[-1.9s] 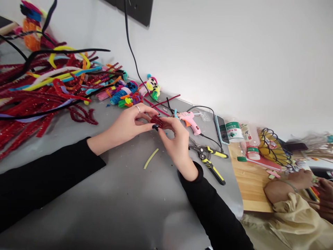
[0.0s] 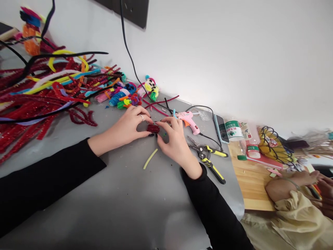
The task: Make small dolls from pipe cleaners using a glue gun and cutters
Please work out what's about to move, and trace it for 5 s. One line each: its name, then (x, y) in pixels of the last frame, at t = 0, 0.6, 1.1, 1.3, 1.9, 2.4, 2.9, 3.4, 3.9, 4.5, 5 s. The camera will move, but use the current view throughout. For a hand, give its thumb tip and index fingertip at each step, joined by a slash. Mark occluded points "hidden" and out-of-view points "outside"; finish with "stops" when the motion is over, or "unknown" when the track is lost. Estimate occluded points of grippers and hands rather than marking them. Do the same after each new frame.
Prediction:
long dark red pipe cleaner: (153, 104) (153, 104) (154, 112) (151, 125) (173, 126) (180, 127) (170, 117) (167, 115) (169, 117) (169, 119) (164, 119)
left hand: (152, 131)/(153, 124) (114, 118)/(114, 119) (117, 124)/(117, 128) (113, 150)/(114, 150) (126, 150)/(126, 151) (167, 103)/(161, 97) (164, 118)/(160, 114) (162, 120)/(161, 115) (163, 124)/(160, 119) (162, 122)/(158, 121) (158, 110)/(152, 109)
right hand: (161, 133)/(155, 124) (172, 127)/(163, 120) (164, 126)/(162, 118) (166, 125)/(166, 114) (199, 112)/(198, 110) (214, 114)/(199, 115) (173, 125)/(166, 126) (173, 125)/(164, 119) (175, 124)/(163, 122) (162, 128)/(165, 114) (165, 128)/(164, 120)

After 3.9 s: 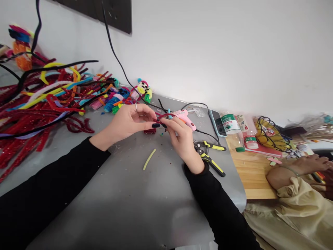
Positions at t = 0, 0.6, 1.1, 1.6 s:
long dark red pipe cleaner: (162, 118) (162, 120) (158, 119) (155, 115)
left hand: (157, 124)/(154, 120) (156, 123)/(152, 122) (151, 112)/(145, 111) (146, 110)/(138, 105)
right hand: (169, 124)/(157, 123) (158, 129)/(159, 115) (160, 128)/(159, 121) (164, 123)/(160, 120)

